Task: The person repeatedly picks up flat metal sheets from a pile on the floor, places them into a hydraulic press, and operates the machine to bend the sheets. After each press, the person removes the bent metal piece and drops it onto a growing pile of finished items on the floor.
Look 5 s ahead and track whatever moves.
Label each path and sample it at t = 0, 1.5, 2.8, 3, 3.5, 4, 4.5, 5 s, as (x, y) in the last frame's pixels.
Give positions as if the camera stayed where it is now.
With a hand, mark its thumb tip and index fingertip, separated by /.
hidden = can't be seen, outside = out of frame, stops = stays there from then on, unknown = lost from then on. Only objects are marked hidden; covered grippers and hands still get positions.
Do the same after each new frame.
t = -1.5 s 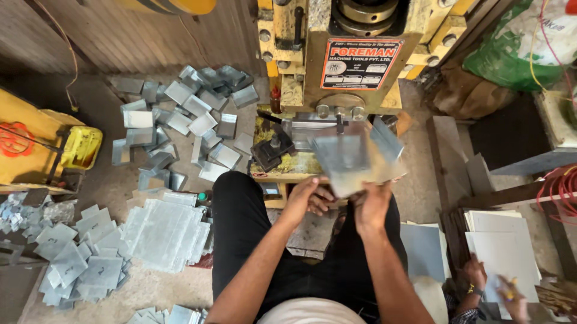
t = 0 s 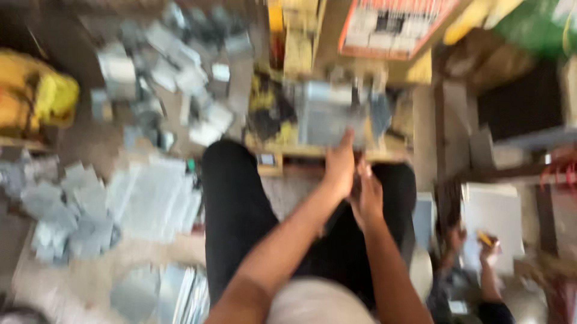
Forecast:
notched galvanized metal sheet: (332, 115) (337, 119) (336, 119) (338, 118) (344, 113) (317, 157) (242, 151) hidden
left hand: (350, 121)/(356, 138) (308, 144)/(299, 119) (306, 145)/(294, 119) (307, 144)/(295, 118) (315, 140)/(301, 109) (275, 166)/(277, 169) (220, 175)/(227, 177) (156, 166)/(148, 163)
right hand: (368, 167)/(353, 172) (346, 147)/(375, 128) (353, 147)/(375, 127) (353, 147)/(377, 126) (355, 137)/(380, 113) (352, 172)/(363, 149) (321, 191)/(311, 179) (198, 295)/(169, 271)

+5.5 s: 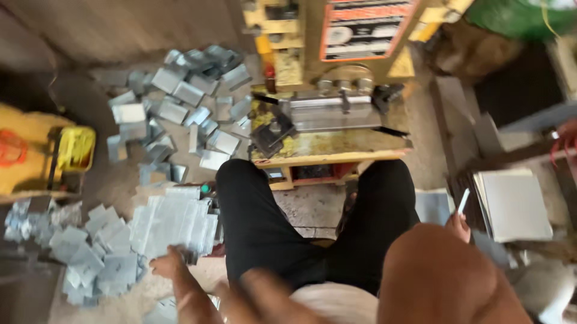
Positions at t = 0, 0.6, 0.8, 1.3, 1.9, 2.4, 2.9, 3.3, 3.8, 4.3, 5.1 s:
notched galvanized metal sheet: (171, 226) (171, 226) (171, 226) (169, 227) (153, 221) (333, 173) (345, 145) (345, 144) (343, 139) (352, 125) (353, 144)
left hand: (171, 240)/(150, 259) (176, 235)/(161, 256) (177, 235)/(150, 257) (190, 233)/(156, 258) (139, 244)/(142, 250) (288, 187)/(294, 183) (305, 176)/(310, 171) (309, 175)/(312, 163) (300, 163)/(310, 158) (285, 154)/(311, 152) (320, 161)/(317, 150)
right hand: outside (316, 272)/(304, 248) (312, 273)/(301, 249) (307, 275)/(296, 253) (323, 220)/(318, 208) (364, 194)/(355, 186) (380, 166)/(385, 149) (379, 164)/(382, 148) (392, 154)/(384, 145) (413, 142)/(394, 139) (402, 177)/(402, 166)

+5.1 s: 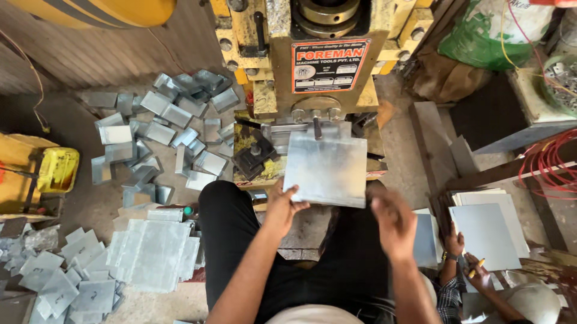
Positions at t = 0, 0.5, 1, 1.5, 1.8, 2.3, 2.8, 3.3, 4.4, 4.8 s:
notched galvanized metal sheet: (326, 168) (313, 157) (315, 158) (318, 156) (339, 161) (314, 157) (313, 153) (319, 138) (316, 145) (315, 142)
left hand: (297, 184)/(295, 174) (278, 187)/(286, 185) (271, 180)/(284, 188) (262, 173)/(291, 173) (291, 182)/(306, 180) (286, 182)/(286, 166) (289, 196)/(298, 198) (316, 170)/(325, 166) (294, 173)/(281, 153) (290, 169)/(280, 147)
right hand: (371, 201)/(371, 190) (353, 176)/(355, 163) (363, 165)/(355, 163) (367, 148)/(351, 150) (362, 175)/(368, 161) (321, 184)/(317, 185) (321, 182)/(317, 183) (340, 176)/(338, 174) (332, 168)/(350, 141) (332, 165)/(350, 139)

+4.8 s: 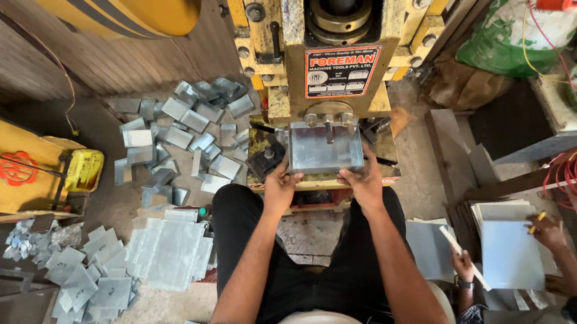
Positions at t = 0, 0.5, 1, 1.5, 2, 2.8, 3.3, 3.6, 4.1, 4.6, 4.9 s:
notched galvanized metal sheet: (325, 148) (326, 146) (327, 167) (246, 192) (214, 179) (168, 160) stops
notched galvanized metal sheet: (169, 252) (169, 252) (169, 252) (169, 252) (169, 252) (139, 220) (305, 191) (334, 184) (331, 171) (331, 169) (336, 161)
left hand: (301, 175)/(291, 153) (302, 172)/(286, 157) (303, 198)/(298, 190) (232, 219)/(232, 211) (163, 254)/(145, 267) (127, 249)/(125, 252) (269, 201)/(274, 195) (302, 200)/(299, 185) (294, 189)/(297, 185) (275, 179)/(298, 185) (273, 183)/(298, 180)
right hand: (342, 171)/(360, 145) (339, 170)/(363, 145) (356, 177)/(371, 164) (284, 232)/(280, 197) (273, 236)/(266, 231) (305, 234)/(300, 234) (350, 221)/(347, 202) (371, 203)/(370, 193) (369, 195)/(372, 176) (394, 181)/(374, 175) (394, 155)/(375, 154)

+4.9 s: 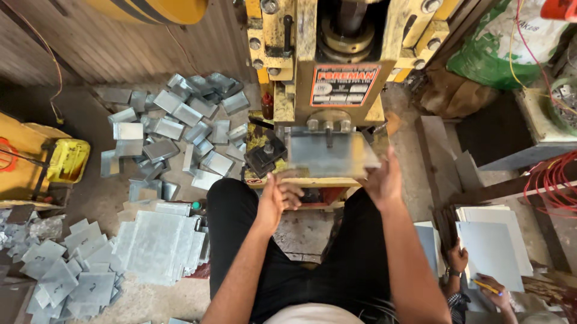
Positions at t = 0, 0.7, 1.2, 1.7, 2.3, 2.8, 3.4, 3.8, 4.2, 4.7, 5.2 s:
notched galvanized metal sheet: (330, 155) (322, 168) (320, 158) (323, 152) (341, 152) (322, 153) (326, 143) (326, 143) (332, 180) (324, 145) (322, 144)
left hand: (267, 174)/(292, 173) (296, 183)/(293, 178) (284, 180)/(290, 182) (266, 176)/(285, 178) (297, 178)/(305, 175) (292, 180)/(292, 162) (306, 194)/(306, 184) (323, 169)/(326, 185) (273, 169)/(302, 170) (295, 170)/(288, 152) (295, 166)/(279, 162)
right hand: (387, 151)/(369, 150) (367, 191)/(375, 174) (352, 186)/(360, 169) (382, 166)/(366, 158) (357, 177)/(360, 164) (327, 183)/(323, 182) (334, 184)/(329, 179) (363, 179)/(336, 183) (369, 171)/(364, 158) (338, 168)/(358, 143) (339, 166)/(361, 146)

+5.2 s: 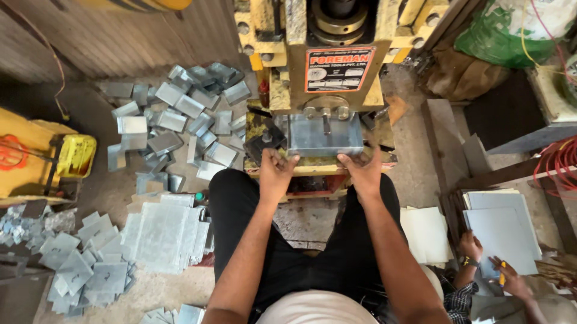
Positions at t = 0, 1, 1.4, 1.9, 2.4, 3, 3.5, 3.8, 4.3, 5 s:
notched galvanized metal sheet: (325, 135) (284, 174) (124, 93) stops
notched galvanized metal sheet: (164, 236) (164, 236) (164, 236) (164, 236) (155, 248) (222, 184) (320, 167) (323, 157) (322, 155) (324, 144)
left hand: (297, 158)/(281, 154) (255, 200)/(259, 195) (164, 202)/(148, 203) (199, 228)/(189, 221) (140, 263)/(141, 272) (190, 202)/(195, 204) (291, 177)/(294, 173) (294, 182)/(295, 184) (289, 174)/(295, 172) (273, 171)/(298, 168)
right hand: (341, 157)/(364, 136) (302, 205)/(310, 169) (283, 214)/(275, 203) (287, 211)/(281, 204) (289, 209)/(283, 206) (308, 210)/(299, 197) (357, 184)/(351, 172) (360, 178)/(355, 167) (366, 168)/(363, 155) (371, 137)/(362, 139)

